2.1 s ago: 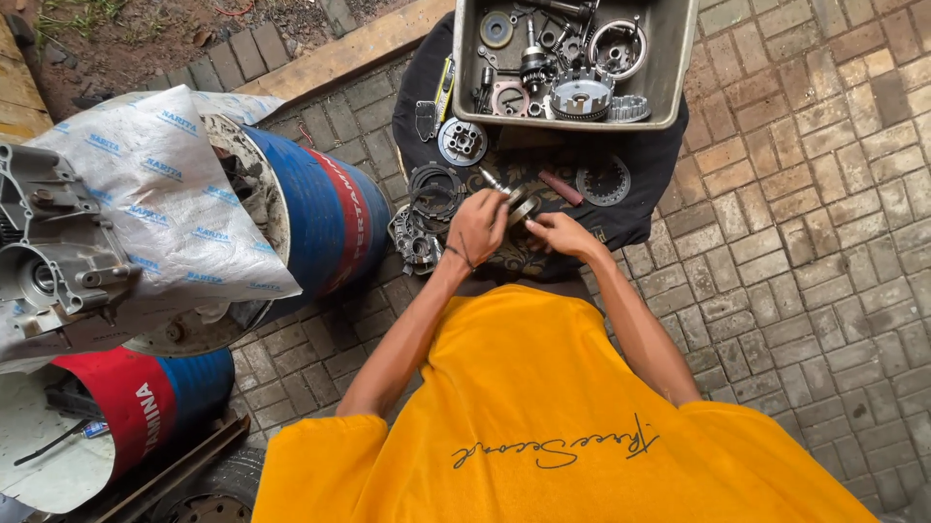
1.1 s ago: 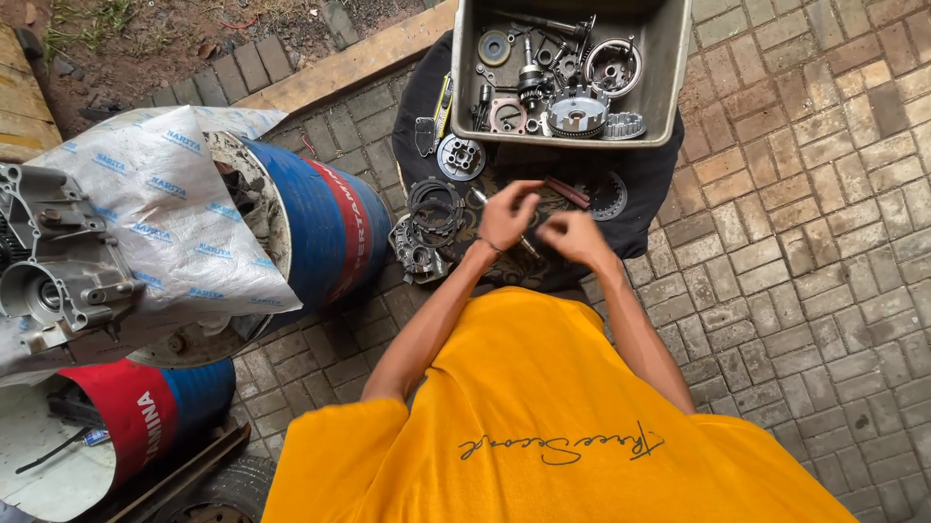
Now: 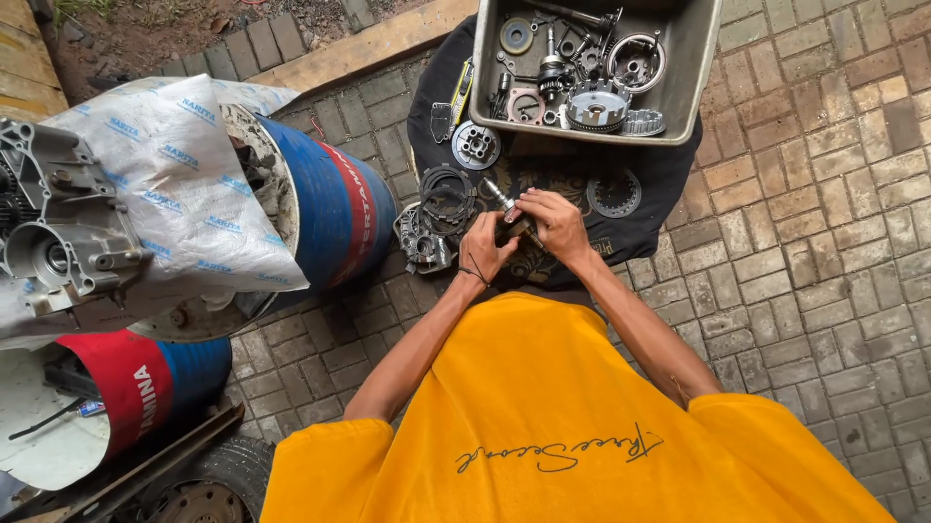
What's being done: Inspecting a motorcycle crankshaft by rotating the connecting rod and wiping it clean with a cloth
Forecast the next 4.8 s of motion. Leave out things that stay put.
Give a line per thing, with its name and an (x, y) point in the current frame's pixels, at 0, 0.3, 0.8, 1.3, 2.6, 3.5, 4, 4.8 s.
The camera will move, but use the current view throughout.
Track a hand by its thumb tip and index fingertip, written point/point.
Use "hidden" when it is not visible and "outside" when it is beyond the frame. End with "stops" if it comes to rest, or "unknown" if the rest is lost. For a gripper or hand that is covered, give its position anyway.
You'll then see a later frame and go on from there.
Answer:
right hand: (531, 204)/(516, 203) (535, 207)/(520, 204) (513, 215)/(518, 202) (504, 226)/(507, 210) (503, 230)/(504, 216) (519, 206)/(530, 191) (521, 211)/(530, 198) (512, 220)/(520, 207)

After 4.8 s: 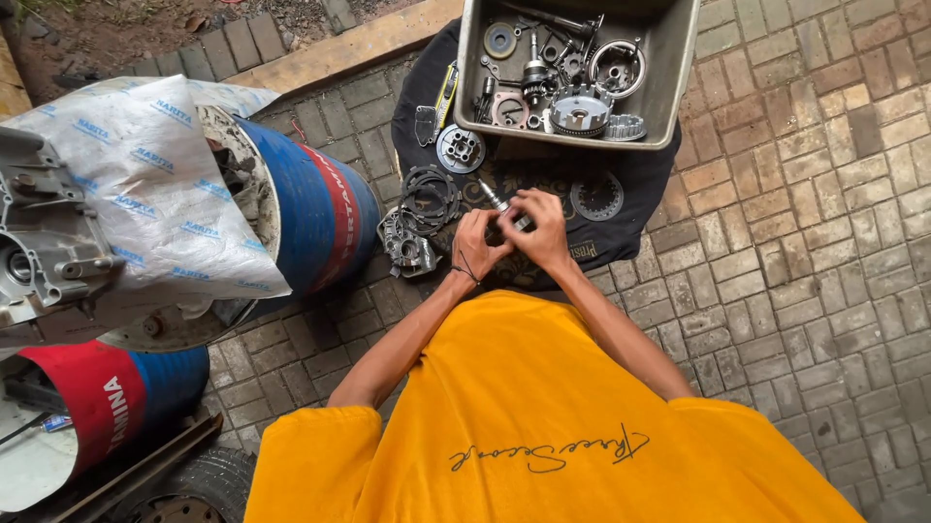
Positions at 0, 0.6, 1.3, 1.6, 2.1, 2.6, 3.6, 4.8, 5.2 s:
pink abrasive stone stick: (515, 212) (528, 200) (507, 224) (507, 218) (493, 228) (524, 204) (525, 201) (525, 206) (553, 190)
left hand: (514, 240)/(501, 216) (512, 237)/(499, 215) (496, 249)/(483, 225) (495, 253)/(481, 229) (491, 245)/(479, 226) (527, 223)/(516, 204) (521, 232)/(505, 213) (528, 226)/(516, 208) (527, 233)/(515, 206)
right hand: (503, 220)/(511, 206) (514, 201)/(526, 195) (495, 233)/(503, 216) (495, 223)/(501, 209) (481, 241)/(487, 223) (511, 212)/(519, 200) (514, 207)/(523, 195) (513, 215)/(520, 201) (539, 194)/(551, 183)

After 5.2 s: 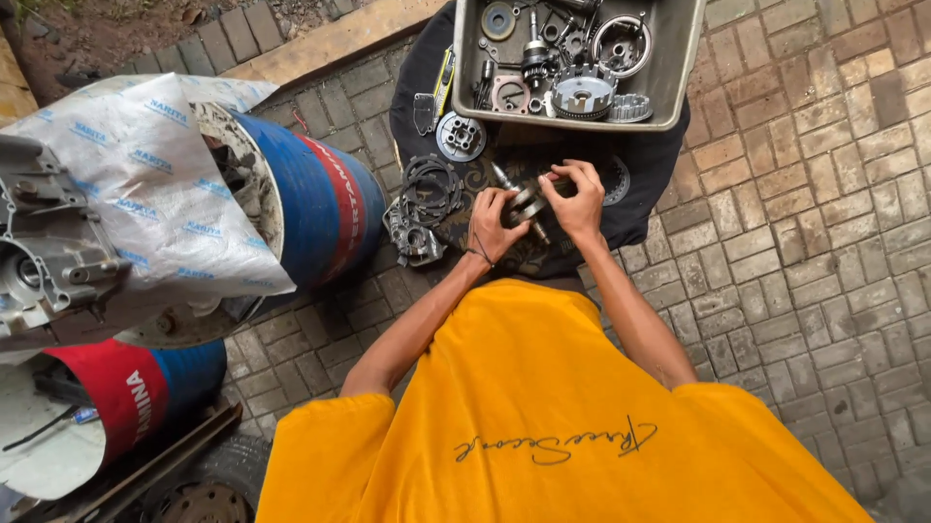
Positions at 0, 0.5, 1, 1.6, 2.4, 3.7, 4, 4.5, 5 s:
pink abrasive stone stick: (554, 177) (531, 192) (522, 199) (518, 205) (523, 202) (517, 205) (525, 198) (552, 181) (538, 191)
right hand: (541, 182)/(552, 171) (516, 202)/(526, 192) (513, 206)/(520, 198) (505, 218)/(513, 206) (506, 214)/(514, 205) (500, 219)/(508, 207) (506, 207)/(514, 199) (541, 183)/(558, 158) (523, 210)/(535, 165)

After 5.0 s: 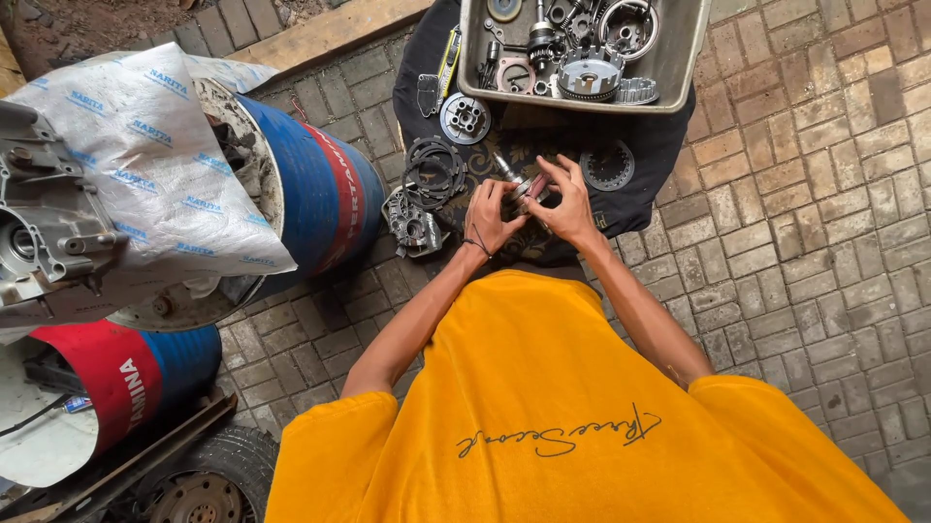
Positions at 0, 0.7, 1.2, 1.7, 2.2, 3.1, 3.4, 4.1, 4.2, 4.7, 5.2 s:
pink abrasive stone stick: (540, 183) (535, 173) (537, 182) (528, 183) (521, 191) (537, 183) (554, 171) (530, 194) stops
left hand: (528, 216)/(516, 187) (530, 217)/(513, 192) (529, 217)/(518, 190) (527, 213)/(511, 197) (525, 211)/(512, 196) (530, 223)/(513, 199) (528, 225)/(511, 200) (516, 228)/(501, 205) stops
right hand: (524, 202)/(538, 157) (513, 193)/(524, 164) (520, 191)/(541, 168) (508, 201)/(528, 177) (504, 215)/(521, 194) (518, 193)/(537, 184) (536, 177)/(552, 174) (516, 203)/(530, 196) (512, 211)/(527, 197) (519, 206)/(528, 191) (518, 206)/(524, 192)

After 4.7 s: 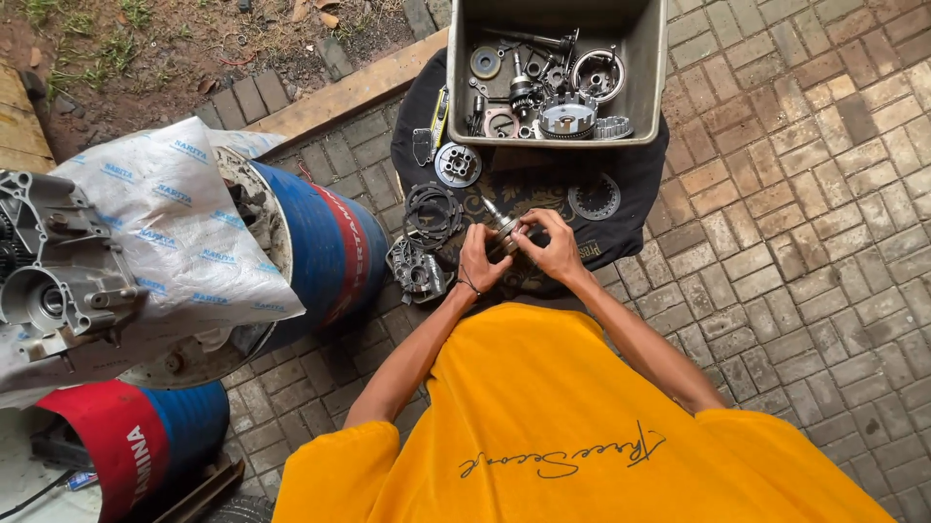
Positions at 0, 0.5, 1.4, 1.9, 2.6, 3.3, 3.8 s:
steel motorcycle crankshaft: (508, 232) (502, 236) (492, 242) (480, 235) (492, 232) (474, 226) (461, 233)
pink abrasive stone stick: (524, 230) (512, 228) (529, 220) (484, 231) (499, 229) (492, 215) (479, 220)
left hand: (513, 258)/(495, 236) (513, 259)/(495, 236) (510, 254)/(492, 232) (518, 235)/(510, 222) (534, 239)/(522, 216) stops
right hand: (513, 237)/(520, 222) (511, 236)/(517, 223) (532, 220)/(544, 208) (500, 244)/(512, 226) (516, 230)/(526, 224) (519, 220)/(530, 211) (520, 216)/(532, 205)

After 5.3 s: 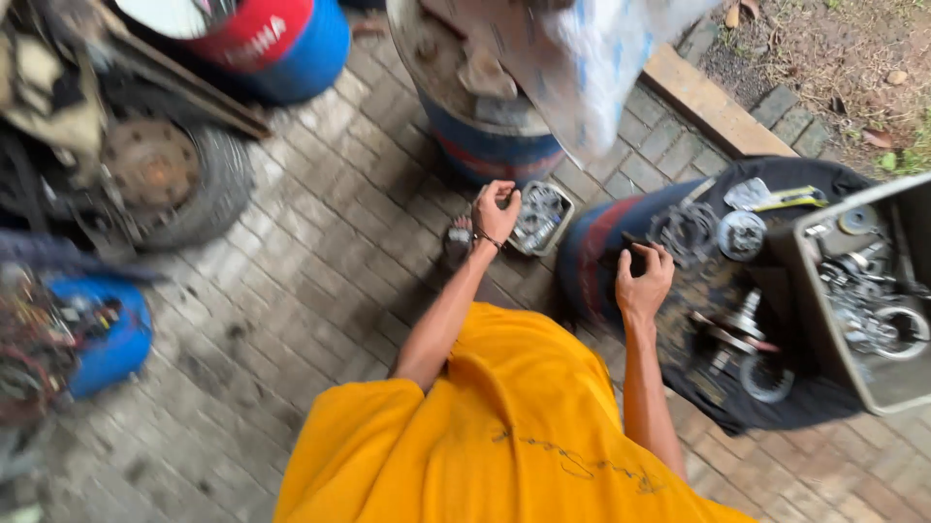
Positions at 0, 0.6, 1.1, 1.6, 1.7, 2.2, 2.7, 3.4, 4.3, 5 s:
steel motorcycle crankshaft: (735, 334) (735, 334) (735, 334) (735, 334) (735, 334) (735, 334) (735, 334) (735, 334) (735, 334) (571, 245)
white stained cloth: hidden hidden (516, 228) (578, 236) (580, 237) (594, 243) (585, 241) (556, 193) (543, 154) (543, 154)
dirty grey-brown rag: (484, 70) (569, 141) (644, 205) (635, 237) (621, 241) (632, 248) (648, 280) (630, 232) (632, 228) (593, 240)
left hand: (518, 194)/(513, 186) (514, 189)/(509, 186) (511, 216)/(507, 237) (555, 201)/(562, 204) (570, 197)/(577, 207) (586, 260)/(585, 215) (558, 227)/(548, 209) (551, 187)/(551, 186) (541, 213)/(508, 170) (562, 274)/(557, 249)
right hand: (627, 250)/(634, 245) (635, 175)/(635, 176) (683, 189)/(660, 185) (684, 196)/(653, 229) (651, 204)/(614, 212) (635, 207)/(637, 184) (644, 239)/(644, 227) (666, 203)/(641, 199) (659, 218)/(652, 212) (569, 263)/(573, 240)

